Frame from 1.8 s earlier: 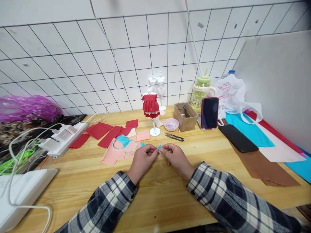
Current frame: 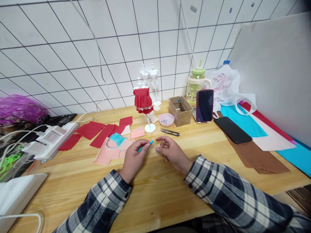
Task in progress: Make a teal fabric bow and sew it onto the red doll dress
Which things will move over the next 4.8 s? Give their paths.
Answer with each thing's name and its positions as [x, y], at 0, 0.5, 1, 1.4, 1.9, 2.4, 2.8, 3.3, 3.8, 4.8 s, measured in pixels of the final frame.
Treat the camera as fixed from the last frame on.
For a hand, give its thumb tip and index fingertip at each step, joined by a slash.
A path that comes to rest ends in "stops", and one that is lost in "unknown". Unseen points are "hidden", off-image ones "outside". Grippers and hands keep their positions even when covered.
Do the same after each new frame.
small teal and pink fabric bow: [150, 144] [156, 150] [159, 158] [156, 153] [152, 146] [153, 147] [155, 148] [159, 158] [160, 156] [158, 154]
left hand: [150, 145]/[150, 144] [153, 150]/[155, 149] [156, 159]/[157, 159] [155, 157]/[155, 159] [150, 147]/[150, 148] [151, 148]/[151, 148] [153, 148]/[153, 150] [153, 159]/[158, 158] [155, 157]/[158, 156] [155, 153]/[155, 154]
right hand: [155, 148]/[156, 141] [158, 147]/[158, 148] [159, 153]/[158, 155] [158, 155]/[160, 157] [158, 150]/[155, 149] [154, 149]/[156, 150] [153, 150]/[158, 152] [158, 156]/[158, 156] [158, 146]/[157, 147] [158, 156]/[157, 154]

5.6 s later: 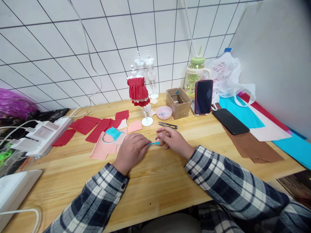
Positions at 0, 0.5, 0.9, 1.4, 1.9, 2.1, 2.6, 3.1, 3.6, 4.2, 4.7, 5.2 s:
left hand: [149, 145]/[151, 144] [150, 142]/[150, 137] [154, 143]/[150, 141] [156, 145]/[151, 147] [156, 145]/[153, 148] [155, 145]/[152, 148] [156, 144]/[153, 141] [159, 148]/[155, 147] [155, 145]/[153, 143] [157, 147]/[156, 147] [156, 144]/[154, 143] [156, 145]/[155, 149]
right hand: [158, 135]/[156, 135] [156, 139]/[157, 139] [154, 145]/[154, 144] [155, 143]/[152, 142] [155, 142]/[154, 143] [154, 143]/[154, 143] [154, 139]/[154, 141] [155, 141]/[157, 141] [154, 143]/[155, 144] [156, 141]/[155, 140] [155, 141]/[157, 143] [157, 142]/[157, 142]

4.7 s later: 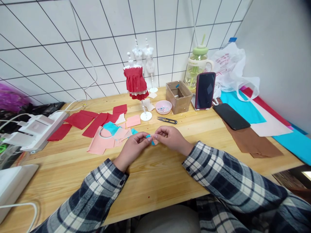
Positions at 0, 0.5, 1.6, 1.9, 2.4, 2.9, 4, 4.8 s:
small teal and pink fabric bow: [151, 138] [153, 139] [152, 136] [151, 136] [149, 137] [148, 136] [145, 132] [140, 131]
left hand: [154, 139]/[153, 138] [155, 140]/[153, 144] [152, 140]/[150, 143] [153, 140]/[151, 143] [154, 140]/[152, 142] [151, 138]/[150, 140] [149, 133]/[150, 133] [143, 131]/[144, 131]
right hand: [153, 136]/[155, 138] [155, 137]/[156, 137] [154, 140]/[152, 132] [154, 139]/[153, 132] [153, 140]/[151, 135] [153, 137]/[153, 135] [149, 137]/[150, 133] [170, 126]/[171, 123]

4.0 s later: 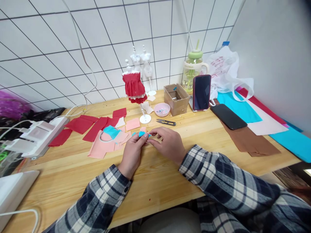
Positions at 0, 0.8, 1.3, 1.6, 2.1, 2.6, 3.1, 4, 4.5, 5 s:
small teal and pink fabric bow: [145, 135] [139, 134] [142, 135] [151, 142] [153, 145] [154, 140] [154, 145] [148, 141] stops
black thread snips: [166, 122] [166, 123] [167, 130] [166, 132] [162, 137] [163, 134] [163, 138] [160, 132] [154, 139] [153, 140]
left hand: [148, 135]/[149, 135] [143, 134]/[144, 133] [146, 136]/[147, 135] [155, 144]/[154, 146] [156, 150]/[159, 150] [155, 142]/[155, 145] [155, 147]/[153, 154] [152, 142]/[152, 142] stops
right hand: [148, 140]/[149, 135] [169, 128]/[170, 125] [170, 131]/[168, 128] [166, 132]/[167, 130] [154, 145]/[156, 144] [153, 137]/[158, 140] [154, 148]/[152, 143] [156, 133]/[154, 135] [155, 139]/[156, 145] [154, 142]/[157, 146]

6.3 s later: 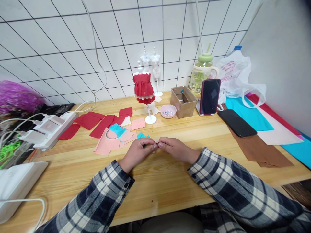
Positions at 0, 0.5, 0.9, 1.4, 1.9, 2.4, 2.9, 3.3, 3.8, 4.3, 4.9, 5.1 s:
left hand: [159, 145]/[156, 152] [158, 146]/[155, 153] [159, 148]/[156, 155] [158, 148]/[156, 155] [156, 145]/[155, 141] [159, 147]/[159, 143] [157, 142]/[157, 144] [159, 145]/[159, 144] [157, 142]/[157, 143] [157, 141]/[157, 143] [160, 146]/[159, 149] [161, 150]/[160, 150]
right hand: [158, 144]/[161, 150] [157, 145]/[161, 151] [157, 147]/[160, 154] [157, 146]/[158, 154] [162, 140]/[162, 134] [161, 141]/[161, 142] [160, 140]/[161, 141] [160, 142]/[161, 141] [159, 145]/[159, 144] [158, 144]/[160, 144] [160, 145]/[161, 146] [161, 145]/[161, 147]

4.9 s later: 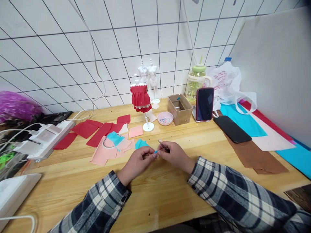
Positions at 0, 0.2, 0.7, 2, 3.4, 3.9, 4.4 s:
left hand: [158, 154]/[156, 158] [159, 159]/[158, 159] [157, 153]/[157, 154] [154, 148]/[153, 149] [153, 152]/[153, 154] [154, 152]/[154, 153] [154, 150]/[152, 151]
right hand: [158, 153]/[159, 154] [158, 154]/[159, 155] [157, 152]/[158, 152] [157, 152]/[158, 153] [156, 156]/[161, 156] [156, 154]/[157, 153] [166, 141]/[159, 133]

